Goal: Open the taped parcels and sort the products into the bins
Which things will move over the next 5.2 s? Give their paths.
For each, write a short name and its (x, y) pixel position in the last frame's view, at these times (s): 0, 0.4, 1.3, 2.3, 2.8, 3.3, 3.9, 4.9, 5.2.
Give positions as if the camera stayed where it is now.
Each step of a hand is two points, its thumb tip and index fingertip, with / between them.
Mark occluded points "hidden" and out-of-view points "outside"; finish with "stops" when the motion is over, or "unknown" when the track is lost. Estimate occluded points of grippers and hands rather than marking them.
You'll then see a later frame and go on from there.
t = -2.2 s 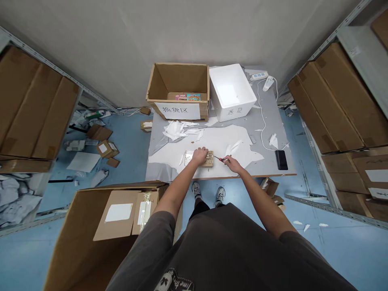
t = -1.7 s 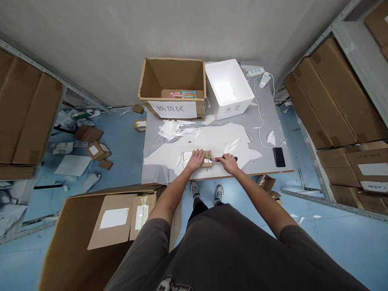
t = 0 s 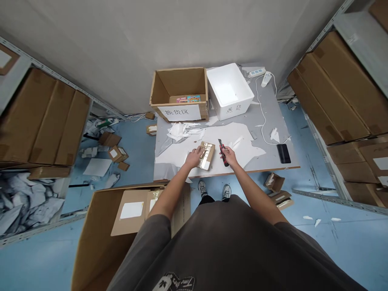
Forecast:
right hand: (221, 147)/(221, 149) (223, 149)/(223, 151) (220, 157)/(221, 159) (218, 154)/(218, 155) (218, 158)/(218, 163) (225, 156)/(223, 157) (219, 158)/(218, 156) (219, 156)/(219, 153) (219, 155)/(218, 152)

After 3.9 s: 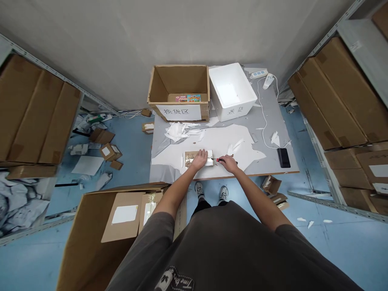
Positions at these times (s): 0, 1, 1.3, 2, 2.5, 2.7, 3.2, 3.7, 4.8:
small taped cardboard parcel: (199, 158) (199, 160) (199, 160) (199, 158) (201, 159) (201, 159) (200, 161) (184, 161) (183, 161)
red and black utility knife: (224, 161) (226, 157) (224, 155) (235, 158) (243, 161) (244, 158) (243, 162) stops
left hand: (205, 161)/(208, 151) (207, 160)/(208, 152) (208, 161)/(208, 152) (205, 156)/(205, 150) (197, 160)/(197, 154) (198, 160)/(197, 154) (198, 163)/(195, 156) (185, 168)/(182, 161) (182, 168)/(182, 169)
right hand: (220, 161)/(218, 159) (220, 159)/(219, 156) (220, 158)/(218, 155) (236, 153)/(233, 155) (245, 156)/(243, 157) (241, 156)/(240, 155) (208, 162)/(209, 156) (190, 155)/(188, 152) (193, 166)/(193, 161)

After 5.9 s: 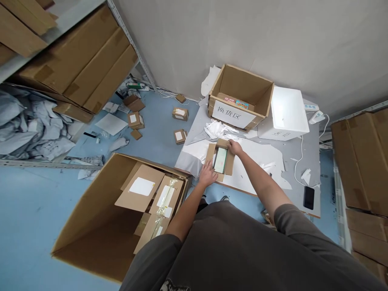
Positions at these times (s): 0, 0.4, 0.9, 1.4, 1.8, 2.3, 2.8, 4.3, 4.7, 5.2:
green and pink product box: (220, 159) (220, 159) (220, 155) (220, 154) (219, 152) (218, 158) (222, 159) (265, 168) (265, 172) (262, 164)
left hand: (216, 174)/(216, 171) (222, 168)/(219, 158) (222, 167)/(215, 152) (221, 165)/(213, 150) (221, 163)/(213, 147) (220, 164)/(214, 149) (223, 163)/(218, 149) (263, 169)/(254, 153) (267, 168)/(271, 149) (261, 172)/(260, 158)
right hand: (228, 145)/(228, 143) (228, 149)/(229, 142) (222, 171)/(226, 166) (221, 171)/(224, 165) (220, 169)/(225, 164) (220, 170)/(218, 169) (229, 166)/(232, 162) (280, 174)/(277, 166) (262, 177)/(262, 166) (258, 172)/(260, 159)

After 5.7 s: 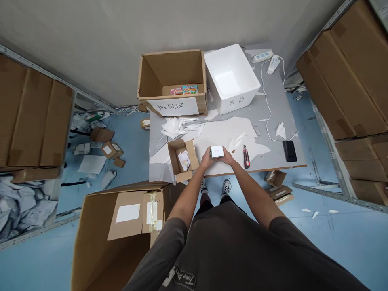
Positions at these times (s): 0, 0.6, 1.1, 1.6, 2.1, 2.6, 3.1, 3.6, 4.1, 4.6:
green and pink product box: (216, 152) (217, 152) (216, 147) (217, 137) (219, 136) (218, 136) (215, 135) (215, 136) (215, 144) (213, 139)
left hand: (220, 161)/(214, 146) (218, 161)/(218, 147) (214, 145)/(215, 124) (224, 148)/(204, 126) (222, 148)/(207, 125) (220, 147)/(206, 127) (218, 148)/(205, 126) (221, 148)/(204, 129) (217, 156)/(208, 132) (219, 144)/(202, 129)
right hand: (217, 159)/(217, 147) (215, 160)/(216, 147) (218, 163)/(217, 148) (218, 156)/(221, 144) (220, 156)/(222, 144) (217, 154)/(223, 141) (217, 155)/(221, 141) (215, 157)/(223, 141) (218, 163)/(220, 146) (212, 157)/(224, 144)

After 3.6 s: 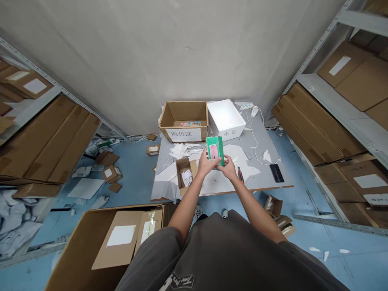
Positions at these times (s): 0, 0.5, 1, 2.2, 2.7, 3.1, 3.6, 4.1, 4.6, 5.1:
green and pink product box: (215, 151) (215, 156) (214, 153) (213, 167) stops
left hand: (219, 159)/(208, 146) (217, 163)/(211, 148) (218, 156)/(206, 146) (215, 173)/(211, 163) (211, 168)/(214, 162) (212, 170)/(214, 165) (210, 157)/(213, 152) (212, 165)/(211, 166) (213, 173)/(214, 162) (214, 173)/(213, 161)
right hand: (215, 166)/(221, 156) (217, 169)/(219, 158) (213, 167)/(222, 158) (214, 176)/(214, 168) (213, 172)/(214, 163) (213, 173)/(214, 164) (213, 172)/(213, 164) (213, 174)/(214, 164) (215, 170)/(215, 161) (221, 168)/(218, 160)

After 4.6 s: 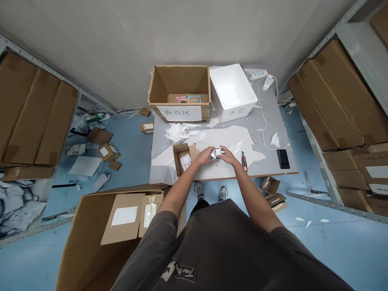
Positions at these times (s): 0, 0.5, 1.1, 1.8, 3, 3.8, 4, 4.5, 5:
green and pink product box: (216, 154) (215, 153) (214, 154) (214, 155) (207, 153) (203, 159) stops
light blue bottle with metal lid: hidden (214, 153) (214, 153) (214, 153) (206, 148) (200, 138) (210, 139) (219, 138) (219, 134)
left hand: (214, 161)/(216, 147) (215, 160)/(215, 146) (212, 160)/(215, 147) (213, 158)/(211, 150) (207, 152)/(204, 144) (202, 127)/(197, 126) (214, 125)/(207, 123) (224, 147)/(215, 127) (227, 147)/(215, 127)
right hand: (216, 157)/(217, 146) (223, 155)/(221, 146) (223, 155)/(218, 147) (215, 161)/(216, 148) (206, 157)/(208, 147) (211, 154)/(214, 139) (211, 157)/(212, 141) (218, 156)/(218, 142) (219, 155)/(221, 140)

